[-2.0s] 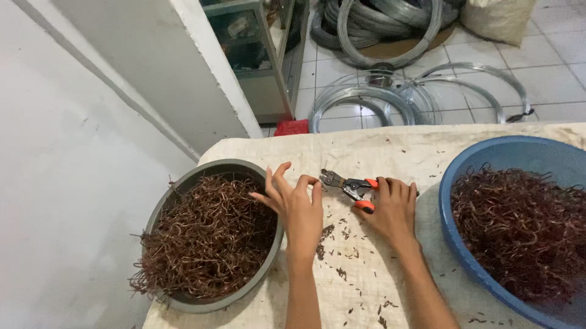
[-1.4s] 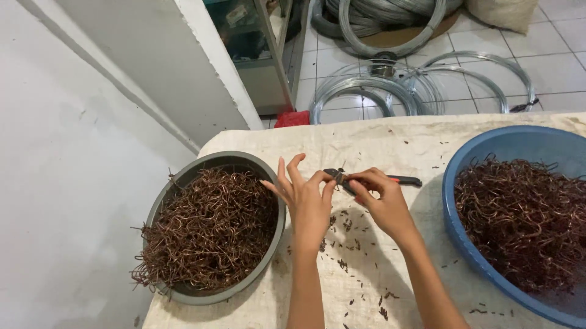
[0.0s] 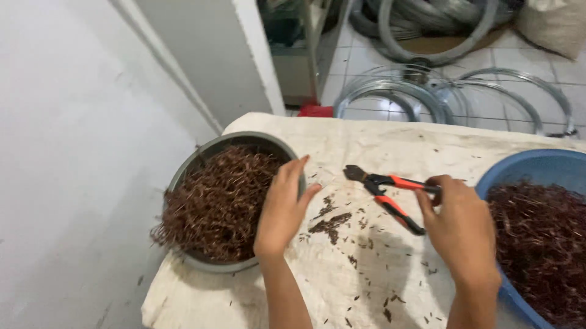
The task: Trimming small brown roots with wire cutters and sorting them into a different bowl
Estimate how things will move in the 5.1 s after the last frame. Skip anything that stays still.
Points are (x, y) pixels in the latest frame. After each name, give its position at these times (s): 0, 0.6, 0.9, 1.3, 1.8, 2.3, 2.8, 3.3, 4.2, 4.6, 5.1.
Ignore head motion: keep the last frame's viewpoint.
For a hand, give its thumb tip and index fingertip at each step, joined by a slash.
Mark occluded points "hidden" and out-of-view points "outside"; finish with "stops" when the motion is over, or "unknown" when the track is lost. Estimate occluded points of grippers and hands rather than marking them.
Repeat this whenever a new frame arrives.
small curled brown root piece: hidden hidden hidden hidden hidden (277, 190) (333, 184) (386, 181) (385, 182) (383, 183) (381, 191)
left hand: (320, 184)/(307, 155) (252, 186)/(257, 174) (243, 181)/(254, 168) (238, 185)/(251, 172) (251, 192)/(258, 181) (248, 186)/(250, 176) (324, 193)/(322, 188) (387, 195)/(378, 190) (379, 195)/(376, 191) (376, 196)/(377, 192) (376, 200)/(374, 197)
right hand: (418, 192)/(428, 186) (277, 207)/(275, 201) (275, 202)/(271, 192) (270, 202)/(270, 190) (275, 189)/(276, 185) (281, 193)/(277, 186) (345, 181)/(345, 171) (393, 182)/(393, 173) (394, 178)/(391, 172) (391, 177)/(389, 173) (387, 182)/(385, 180)

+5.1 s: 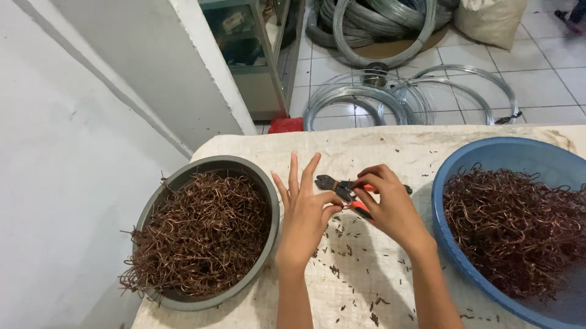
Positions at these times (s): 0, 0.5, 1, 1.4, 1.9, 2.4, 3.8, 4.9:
orange and black wire cutters: (351, 193) (351, 193) (353, 183) (351, 177) (358, 183) (358, 186) (357, 187) (353, 182)
small curled brown root piece: (350, 200) (346, 206) (348, 205) (331, 194) (322, 184) (330, 177) (337, 183) (318, 180)
left hand: (346, 211)/(344, 207) (342, 212)/(340, 210) (343, 212)/(342, 210) (327, 205)/(326, 202) (318, 192)/(316, 193) (326, 186)/(324, 187) (336, 193)/(333, 193) (314, 187)/(311, 189)
right hand: (355, 191)/(353, 189) (364, 221)/(382, 179) (374, 191)/(377, 180) (356, 207)/(357, 200) (358, 208)/(360, 202) (365, 209)/(368, 179) (365, 210)/(366, 184) (365, 205)/(368, 192)

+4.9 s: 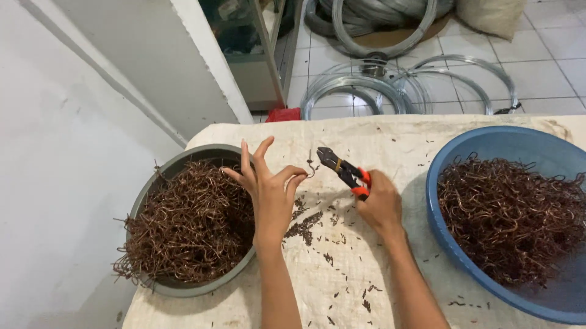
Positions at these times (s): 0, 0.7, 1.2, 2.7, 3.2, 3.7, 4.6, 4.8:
orange and black wire cutters: (348, 172) (346, 184) stops
small curled brown root piece: (311, 168) (330, 176) hidden hidden hidden hidden hidden hidden
small curled brown root piece: hidden hidden hidden hidden hidden (236, 205) (327, 187) (336, 186)
left hand: (308, 175)/(305, 178) (329, 183)/(321, 179) (407, 213)/(411, 176) (214, 215)/(209, 203) (214, 213)/(215, 201) (223, 214)/(218, 202) (319, 186)/(314, 186) (329, 188)/(326, 185)
right hand: (360, 195)/(363, 182) (333, 181)/(333, 175) (450, 178)/(459, 173) (220, 209)/(220, 193) (235, 203)/(229, 196) (245, 200)/(230, 192) (337, 188)/(330, 175) (348, 193)/(342, 178)

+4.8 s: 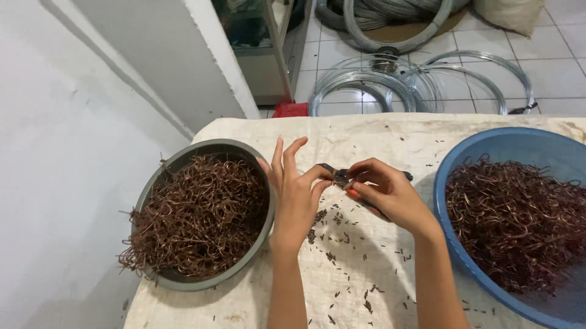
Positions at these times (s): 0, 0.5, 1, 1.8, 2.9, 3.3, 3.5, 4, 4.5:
orange and black wire cutters: (351, 180) (351, 180) (351, 180) (351, 180) (351, 180) (351, 180) (351, 180) (355, 178) (353, 163)
small curled brown root piece: (341, 181) (345, 181) (339, 181) (345, 187) (345, 175) (339, 175) (338, 176) (341, 175) (332, 170)
left hand: (333, 183)/(330, 180) (330, 177)/(325, 166) (331, 178)/(326, 175) (342, 183)/(337, 180) (346, 185)/(344, 191) (334, 180)/(335, 185) (331, 180)/(332, 187) (334, 179)/(333, 183) (324, 174)/(325, 182)
right hand: (352, 188)/(346, 174) (355, 187)/(355, 171) (349, 195)/(350, 175) (348, 183)/(346, 174) (354, 168)/(353, 165) (348, 174)/(349, 170) (355, 176)/(357, 171) (365, 208)/(384, 169) (360, 188)/(358, 176)

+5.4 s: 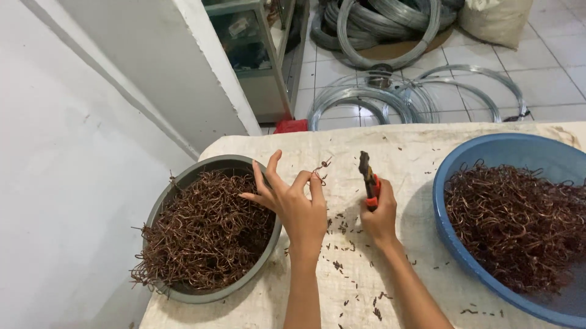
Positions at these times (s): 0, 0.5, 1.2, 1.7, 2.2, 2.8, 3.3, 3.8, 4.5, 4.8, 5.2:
orange and black wire cutters: (370, 182) (355, 182) (351, 184) (349, 195) stops
small curled brown root piece: (322, 170) (331, 172) (324, 173) (308, 176) (341, 186) hidden hidden hidden hidden hidden hidden
left hand: (315, 176)/(316, 184) (328, 178)/(328, 185) (321, 180)/(321, 186) (305, 183)/(302, 185) (343, 185)/(335, 189) (417, 222)/(416, 191) (284, 207)/(281, 190) (222, 226)/(216, 214) (236, 221)/(233, 221) (239, 226)/(233, 224) (248, 224)/(239, 220)
right hand: (364, 204)/(368, 186) (359, 205)/(365, 178) (361, 207)/(362, 199) (351, 218)/(358, 185) (347, 193)/(343, 187) (466, 199)/(480, 181) (358, 205)/(365, 180) (246, 226)/(237, 216) (246, 218)/(244, 209) (244, 217)/(245, 211) (253, 212)/(252, 208)

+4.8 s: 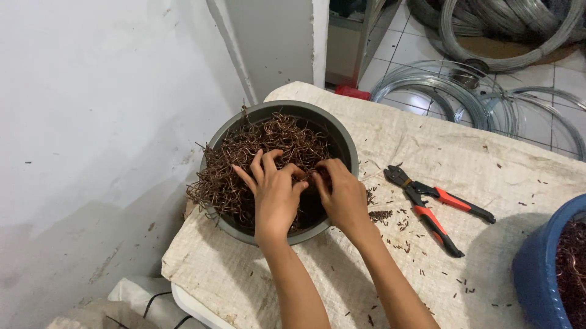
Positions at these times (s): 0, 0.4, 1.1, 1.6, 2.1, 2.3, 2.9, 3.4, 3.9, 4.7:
small curled brown root piece: (310, 176) (322, 175) (425, 198) (434, 208) (432, 212) (436, 211) (445, 204) (449, 206) (453, 206) (465, 199)
left hand: (309, 182)/(303, 178) (323, 184)/(314, 177) (426, 200)/(416, 194) (431, 202)/(424, 199) (433, 205)/(429, 199) (439, 205)/(434, 200) (444, 205)/(439, 198) (451, 207)/(446, 200) (458, 203)/(446, 195) (464, 208)/(460, 204)
right hand: (315, 174)/(317, 168) (328, 173)/(328, 169) (427, 211)/(426, 201) (445, 223)/(443, 220) (440, 218)/(434, 217) (451, 213)/(445, 209) (449, 205)/(448, 198) (451, 208)/(453, 199) (456, 205)/(457, 197) (468, 198)/(470, 197)

